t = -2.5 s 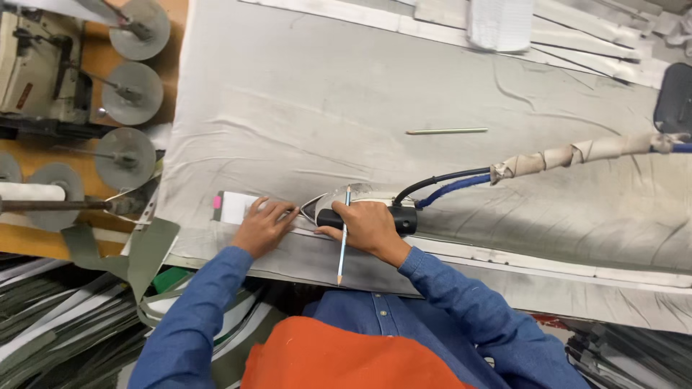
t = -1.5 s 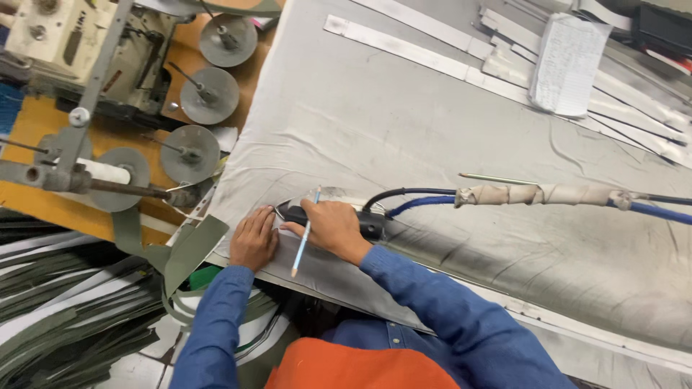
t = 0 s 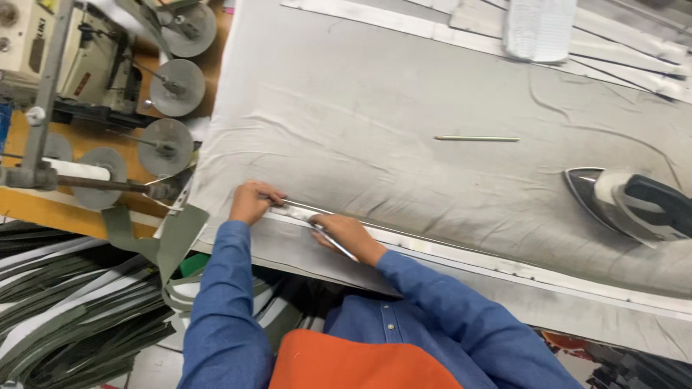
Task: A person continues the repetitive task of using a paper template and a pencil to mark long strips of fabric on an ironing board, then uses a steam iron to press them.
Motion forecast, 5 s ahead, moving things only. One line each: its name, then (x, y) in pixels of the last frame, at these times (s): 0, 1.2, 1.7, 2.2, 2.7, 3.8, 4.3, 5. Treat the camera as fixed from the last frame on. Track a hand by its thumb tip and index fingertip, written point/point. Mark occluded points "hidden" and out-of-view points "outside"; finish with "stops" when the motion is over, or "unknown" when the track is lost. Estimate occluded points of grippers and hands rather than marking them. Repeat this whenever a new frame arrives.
light blue pencil: (334, 242) (306, 239) (376, 249) (316, 242) (388, 261) (623, 321) outside outside
left hand: (279, 206)/(283, 205) (274, 207)/(282, 208) (322, 230)/(333, 228) (286, 212)/(291, 211) (348, 242)/(358, 239) (549, 289)/(566, 281) (672, 317)/outside (513, 273)/(467, 261)
right hand: (313, 238)/(310, 227) (298, 242)/(293, 232) (366, 252)/(365, 244) (314, 243)/(308, 237) (384, 264)/(378, 252) (616, 320)/(611, 313) outside (672, 349)/(675, 344)

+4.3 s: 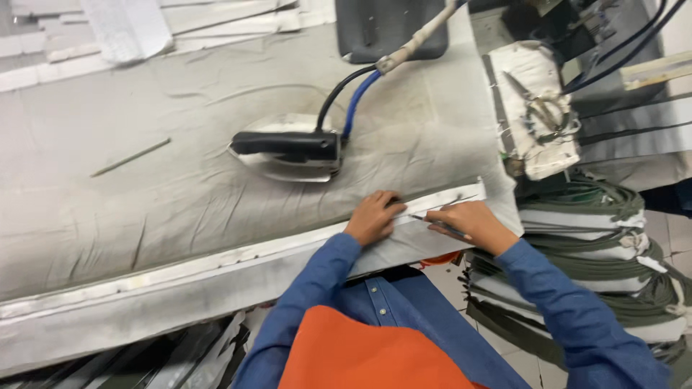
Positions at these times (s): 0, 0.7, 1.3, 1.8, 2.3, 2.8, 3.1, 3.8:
light blue pencil: (441, 227) (414, 256) (277, 250) (241, 291) (145, 344) (165, 314) (171, 315) (243, 327)
long white paper template: (216, 261) (216, 261) (216, 283) (203, 297) (203, 297) (223, 246) (262, 221) (262, 221)
green and white fabric strip: (216, 272) (216, 272) (232, 262) (199, 281) outside outside hidden hidden
green and white fabric strip: hidden hidden outside outside outside outside outside (118, 358)
left hand: (390, 228)/(403, 213) (226, 265)/(171, 278) (164, 299)/(99, 319) (154, 290)/(158, 278) outside outside outside outside
right hand: (434, 232)/(429, 224) (395, 257)/(396, 252) (265, 251)/(269, 244) (226, 304)/(227, 294) (132, 354)/(127, 345) (159, 322)/(143, 304) (161, 316)/(146, 313) outside/(236, 371)

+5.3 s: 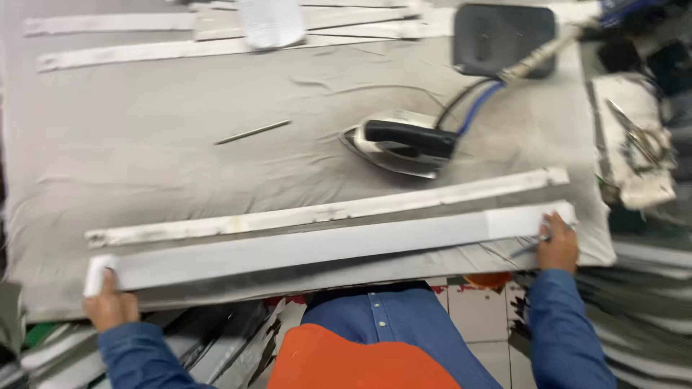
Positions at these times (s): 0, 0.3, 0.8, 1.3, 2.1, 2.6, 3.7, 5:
light blue pencil: (530, 247) (541, 236) (448, 218) (410, 270) (520, 253) (522, 252) (277, 258) (56, 232)
long white paper template: (330, 211) (330, 211) (360, 202) (321, 238) (313, 239) (315, 237) (326, 236) (323, 242)
left hand: (116, 269)/(109, 268) (124, 257)/(105, 265) (225, 238)/(225, 218) (214, 263)/(215, 250) (293, 257)/(312, 241) (299, 250)/(257, 240) (78, 261)/(53, 270) (131, 261)/(95, 261)
right hand: (547, 230)/(551, 215) (541, 225)/(548, 223) (444, 210)/(440, 205) (412, 258)/(396, 243) (523, 241)/(527, 226) (523, 238)/(529, 226) (275, 245)/(255, 243) (62, 263)/(72, 257)

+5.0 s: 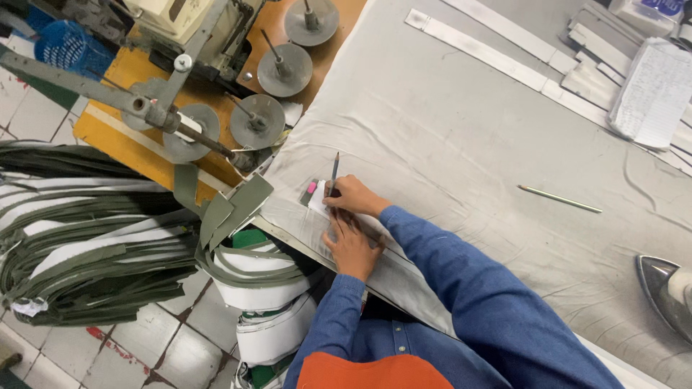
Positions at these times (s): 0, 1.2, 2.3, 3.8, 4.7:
light blue pencil: (334, 176) (375, 240) outside outside outside
left hand: (387, 246)/(352, 223) (321, 231)/(335, 213) (501, 329)/(513, 322) outside outside
right hand: (323, 206)/(330, 204) (352, 235)/(353, 233) (539, 353)/(541, 355) outside outside

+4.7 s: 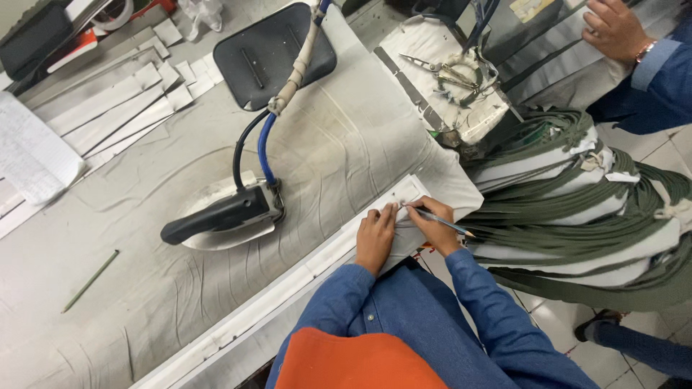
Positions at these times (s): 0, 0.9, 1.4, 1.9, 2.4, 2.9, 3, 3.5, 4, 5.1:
steam iron with black handle: (224, 216) (224, 216) (224, 216) (283, 196) (436, 159) (407, 177) (395, 182) (337, 227) (271, 278) outside
light blue pencil: (443, 221) (430, 193) (424, 178) (264, 216) (453, 164) (413, 189) (399, 197) (332, 253) (254, 316) outside
left hand: (389, 224)/(395, 209) (400, 210)/(403, 197) (404, 204)/(406, 191) (417, 216)/(414, 217) (400, 207)/(404, 193) (355, 241)/(356, 227) (350, 254)/(346, 235) (288, 296)/(291, 282) (230, 339)/(232, 326) outside
right hand: (406, 212)/(407, 210) (409, 181)/(403, 179) (400, 173)/(398, 168) (248, 233)/(251, 208) (428, 183)/(429, 158) (392, 215)/(387, 188) (381, 224)/(377, 198) (316, 278)/(319, 250) (237, 343)/(244, 312) outside

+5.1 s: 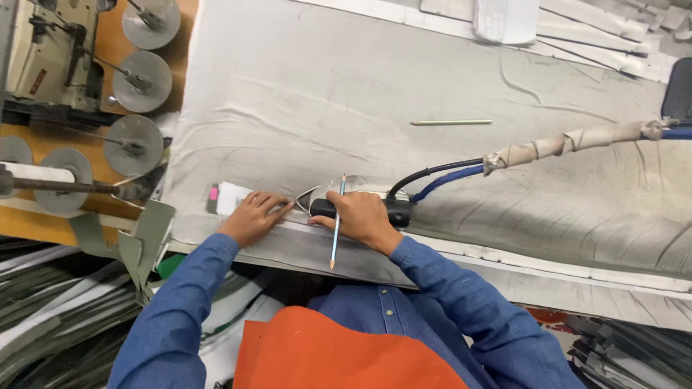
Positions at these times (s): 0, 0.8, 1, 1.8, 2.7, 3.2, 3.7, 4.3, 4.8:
steam iron with black handle: (353, 206) (283, 189) (276, 188) (470, 203) (589, 174) stops
light blue pencil: (337, 223) (264, 206) (257, 202) (484, 220) (273, 232) (364, 248) (456, 269) (592, 295) (685, 315)
left hand: (286, 223)/(292, 211) (238, 214)/(234, 195) (229, 211)/(224, 191) (305, 245)/(306, 236) (249, 204)/(251, 205) (318, 235)/(328, 229) (405, 253)/(417, 245) (523, 271)/(540, 262) (600, 286)/(620, 279)
right hand: (317, 227)/(337, 210) (237, 209)/(265, 194) (226, 205)/(256, 192) (455, 208)/(460, 194) (261, 232)/(260, 228) (353, 251)/(348, 240) (451, 271)/(444, 260) (582, 294)/(568, 282) (671, 312)/(658, 301)

